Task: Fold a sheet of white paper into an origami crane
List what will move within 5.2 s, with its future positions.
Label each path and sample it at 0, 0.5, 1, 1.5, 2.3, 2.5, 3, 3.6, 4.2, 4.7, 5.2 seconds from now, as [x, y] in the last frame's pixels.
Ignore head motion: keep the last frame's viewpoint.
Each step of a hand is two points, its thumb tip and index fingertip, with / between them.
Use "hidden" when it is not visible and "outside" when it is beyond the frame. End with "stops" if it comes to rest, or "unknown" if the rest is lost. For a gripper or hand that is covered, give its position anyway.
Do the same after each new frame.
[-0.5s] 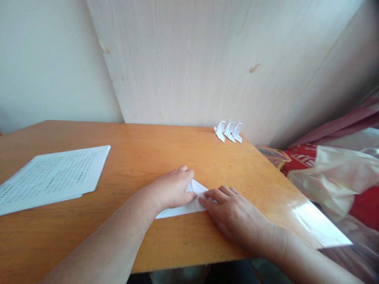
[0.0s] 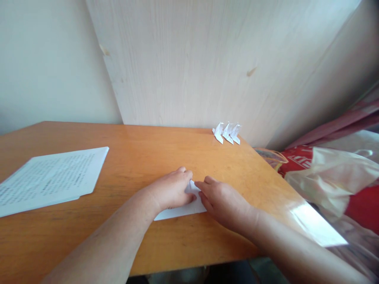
right hand: [204, 195]/[196, 191] [204, 195]/[196, 191] [201, 193]/[193, 186] [201, 192]/[193, 188] [206, 194]/[202, 195] [211, 195]/[203, 196] [223, 202]/[212, 201] [238, 213]/[229, 212] [248, 220]/[239, 220] [217, 199]/[209, 196] [202, 193]/[195, 186]

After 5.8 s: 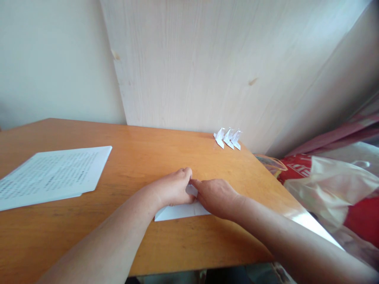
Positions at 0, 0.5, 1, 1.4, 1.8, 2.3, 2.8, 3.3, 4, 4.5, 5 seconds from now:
folded white paper: [190, 207] [191, 205] [187, 200] [187, 200] [188, 197] [203, 185] [211, 154] [204, 161] [198, 192] [197, 192] [195, 186]
left hand: [196, 199]/[191, 185] [196, 200]/[192, 186] [186, 177]/[188, 177] [180, 173]/[181, 174] [187, 171]/[182, 174] [174, 148]/[177, 159] [186, 164]/[183, 161] [190, 163]/[189, 163] [193, 175]/[197, 174] [194, 171]/[195, 175] [195, 165]/[190, 172]
right hand: [200, 194]/[191, 183] [214, 200]/[208, 199] [212, 216]/[206, 204] [209, 214]/[204, 202] [212, 205]/[209, 207] [228, 176]/[228, 187] [228, 173]/[223, 175] [212, 178]/[210, 184] [214, 175]/[208, 180] [212, 187]/[208, 188] [213, 168]/[209, 171]

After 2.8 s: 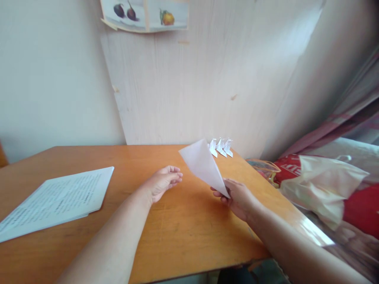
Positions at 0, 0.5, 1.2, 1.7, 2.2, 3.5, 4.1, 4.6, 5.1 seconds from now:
folded white paper: [204, 165] [197, 172] [194, 201] [194, 201] [191, 196] [195, 183] stops
left hand: [182, 176]/[179, 173] [185, 175]/[184, 175] [188, 186]/[192, 184] [189, 182]/[190, 186] [189, 176]/[185, 183] [185, 167]/[185, 178] [185, 169]/[187, 174] [184, 169]/[185, 175] [186, 167]/[183, 175]
right hand: [220, 180]/[216, 183] [206, 186]/[204, 192] [206, 184]/[202, 189] [206, 195]/[203, 196] [206, 177]/[203, 181] [201, 182]/[201, 189] [203, 181]/[202, 186] [202, 181]/[203, 187] [207, 173]/[203, 187]

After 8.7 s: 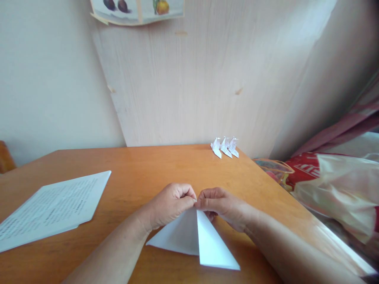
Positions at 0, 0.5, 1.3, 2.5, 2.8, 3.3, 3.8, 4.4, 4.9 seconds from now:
folded white paper: [195, 239] [196, 240] [197, 242] [197, 240] [197, 242] [197, 238] [194, 232] stops
left hand: [196, 202]/[194, 207] [194, 204]/[194, 207] [195, 204]/[194, 209] [194, 199]/[192, 210] [196, 205]/[193, 209] [197, 202]/[194, 207] [190, 203]/[189, 207] [183, 205]/[186, 205] [189, 203]/[188, 208]

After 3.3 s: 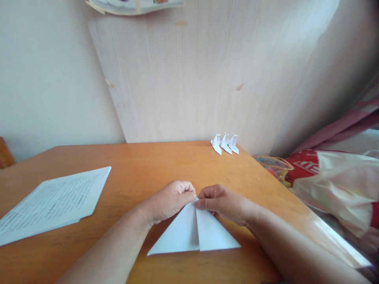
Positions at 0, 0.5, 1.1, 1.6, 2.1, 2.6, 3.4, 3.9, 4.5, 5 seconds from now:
folded white paper: [196, 232] [193, 226] [195, 227] [194, 225] [192, 225] [192, 225] [189, 227] [191, 226] stops
left hand: [197, 197]/[194, 202] [190, 198]/[188, 202] [183, 200]/[186, 200] [188, 199]/[188, 203] [185, 203]/[186, 202] [181, 209]/[186, 205] [188, 206]/[189, 208] [185, 208]/[188, 203] [185, 208]/[190, 204] [183, 207]/[190, 201]
right hand: [195, 205]/[203, 211] [197, 203]/[200, 205] [198, 205]/[200, 206] [199, 205]/[199, 206] [200, 205]/[201, 205] [202, 205]/[199, 207] [198, 227]/[194, 212] [208, 221]/[200, 215] [208, 222]/[198, 209] [211, 226]/[198, 215]

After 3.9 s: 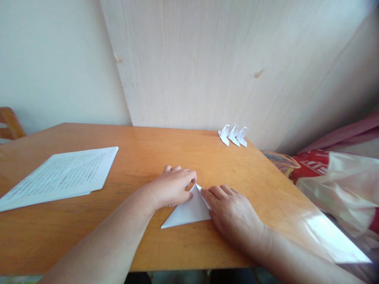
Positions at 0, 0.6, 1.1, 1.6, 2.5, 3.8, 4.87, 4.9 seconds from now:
left hand: [190, 191]/[194, 188] [191, 191]/[195, 189] [188, 191]/[196, 185] [191, 191]/[198, 191] [191, 193]/[195, 193] [206, 198]/[193, 195] [205, 205]/[194, 196] [205, 205]/[194, 197]
right hand: [212, 206]/[204, 200] [213, 206]/[203, 194] [214, 210]/[203, 199] [214, 210]/[202, 199] [214, 213]/[207, 207] [218, 220]/[206, 206] [209, 221]/[202, 198] [208, 222]/[201, 198]

